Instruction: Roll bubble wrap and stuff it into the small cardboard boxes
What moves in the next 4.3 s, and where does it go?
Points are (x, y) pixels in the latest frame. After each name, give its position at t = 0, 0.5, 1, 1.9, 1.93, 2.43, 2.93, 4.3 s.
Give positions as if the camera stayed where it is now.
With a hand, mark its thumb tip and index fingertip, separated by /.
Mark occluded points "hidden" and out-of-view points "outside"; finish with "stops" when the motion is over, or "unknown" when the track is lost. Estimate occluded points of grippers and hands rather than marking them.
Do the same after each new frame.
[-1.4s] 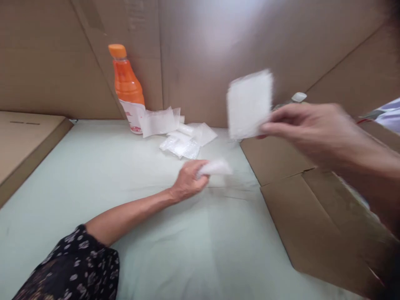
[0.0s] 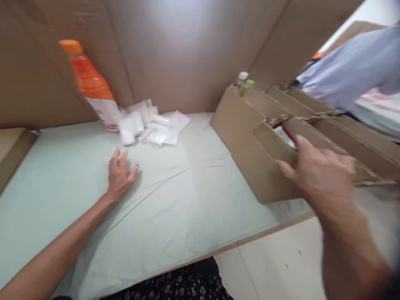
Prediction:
small cardboard box with snack bags: (272, 165) (181, 188) (127, 189) (146, 173) (146, 172) (119, 160) (122, 152) (92, 140)
long bubble wrap strip: (138, 123) (138, 123) (138, 123) (127, 121) (125, 121) (198, 158) stops
left hand: (136, 166)/(127, 151) (119, 212)/(105, 189) (99, 230)/(94, 211) (110, 202)/(107, 206) (110, 202)/(107, 205) (111, 191)/(104, 188) (108, 183)/(101, 176) (89, 177)/(81, 175)
right hand: (272, 153)/(286, 141) (187, 210)/(182, 214) (181, 202)/(177, 189) (126, 125)/(129, 121) (127, 122)/(130, 119) (217, 173)/(218, 169) (156, 171)/(156, 162) (136, 160)/(135, 153)

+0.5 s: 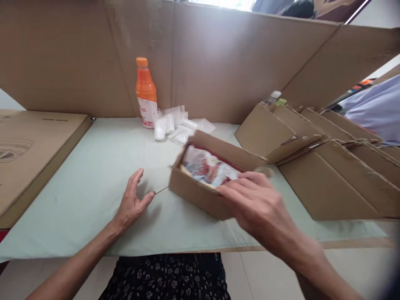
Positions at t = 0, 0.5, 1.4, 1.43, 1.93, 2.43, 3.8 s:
small cardboard box with snack bags: (214, 177) (160, 174) (172, 166) (173, 166) (155, 150) (161, 143) (142, 129)
long bubble wrap strip: (169, 123) (169, 123) (163, 121) (162, 120) (223, 162) stops
left hand: (152, 191)/(144, 170) (136, 200)/(131, 186) (141, 183)/(137, 186) (142, 183)/(137, 186) (145, 173)/(139, 170) (145, 166)/(139, 160) (130, 159)/(123, 156)
right hand: (223, 191)/(216, 195) (207, 193)/(203, 182) (162, 123)/(165, 120) (164, 121)/(166, 119) (240, 179)/(242, 176) (184, 165)/(184, 158) (169, 153)/(168, 147)

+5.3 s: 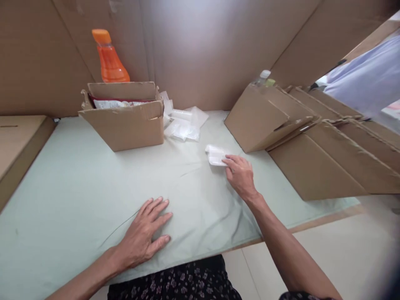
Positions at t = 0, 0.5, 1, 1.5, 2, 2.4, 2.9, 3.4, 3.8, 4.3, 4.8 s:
long bubble wrap strip: (217, 156) (178, 194) (168, 181) (164, 179) (169, 182) (170, 180) (172, 181) (149, 199) (155, 194) (161, 179) (160, 176)
left hand: (164, 233)/(170, 212) (167, 183)/(166, 169) (145, 177)/(140, 162) (155, 189)/(154, 182) (103, 190)/(100, 176) (150, 197)/(151, 178) (128, 185)/(131, 172) (121, 242)/(126, 225) (135, 228)/(139, 216) (145, 200)/(144, 181) (149, 213)/(152, 194)
right hand: (224, 170)/(219, 161) (198, 183)/(187, 187) (192, 177)/(193, 166) (182, 175)/(179, 173) (226, 179)/(230, 166) (159, 195)/(155, 180) (210, 176)/(211, 170) (164, 151)/(157, 141) (180, 223)/(161, 208) (171, 193)/(171, 177) (170, 202)/(160, 201)

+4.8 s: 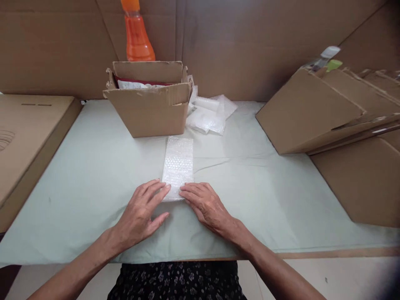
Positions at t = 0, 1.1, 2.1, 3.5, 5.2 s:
small cardboard box with snack bags: (152, 100) (152, 100) (157, 98) (191, 123) hidden
long bubble wrap strip: (178, 168) (170, 185) (209, 127) (175, 122) hidden
left hand: (164, 205)/(169, 186) (156, 195)/(155, 180) (136, 117)/(147, 115) (158, 159)/(146, 137) unknown
right hand: (187, 197)/(176, 195) (180, 198)/(174, 192) (215, 138)/(213, 134) (206, 136)/(210, 130) (99, 163)/(92, 157)

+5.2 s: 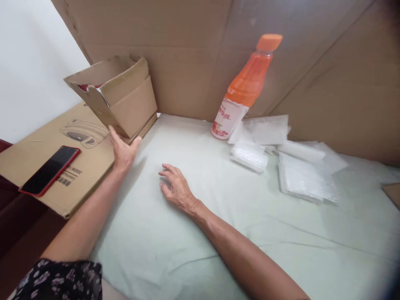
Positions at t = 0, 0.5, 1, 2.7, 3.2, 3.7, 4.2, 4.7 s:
small cardboard box with white carton: (392, 194) (392, 194) (392, 194) (335, 256) (232, 143) (222, 135) (235, 139) (238, 137)
right hand: (161, 184)/(157, 175) (168, 206)/(163, 199) (176, 224)/(174, 215) outside/(316, 263) (263, 188)/(251, 170) (307, 186)/(298, 176) (245, 183)/(247, 160) (261, 193)/(261, 178)

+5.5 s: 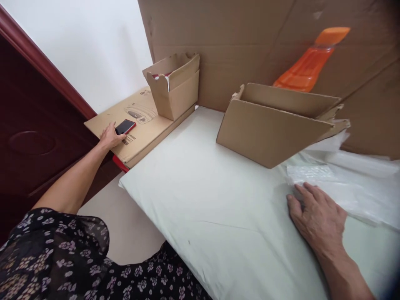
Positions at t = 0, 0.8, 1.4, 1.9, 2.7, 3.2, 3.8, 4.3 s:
folded bubble wrap piece: (312, 175) (312, 175) (312, 175) (312, 175) (312, 175) (296, 213) (281, 216) (276, 235)
flat bubble wrap piece: (369, 200) (369, 200) (369, 200) (369, 200) (369, 200) (347, 214) (383, 203) outside
left hand: (127, 136)/(118, 125) (130, 137)/(117, 121) (130, 137)/(121, 116) (130, 137)/(120, 116) unknown
right hand: (291, 194)/(289, 184) (290, 193)/(292, 186) (291, 192)/(294, 186) (290, 192)/(293, 186) (291, 196)/(293, 187) (299, 244)/(285, 236) (353, 209)/(345, 197) (302, 261)/(292, 238)

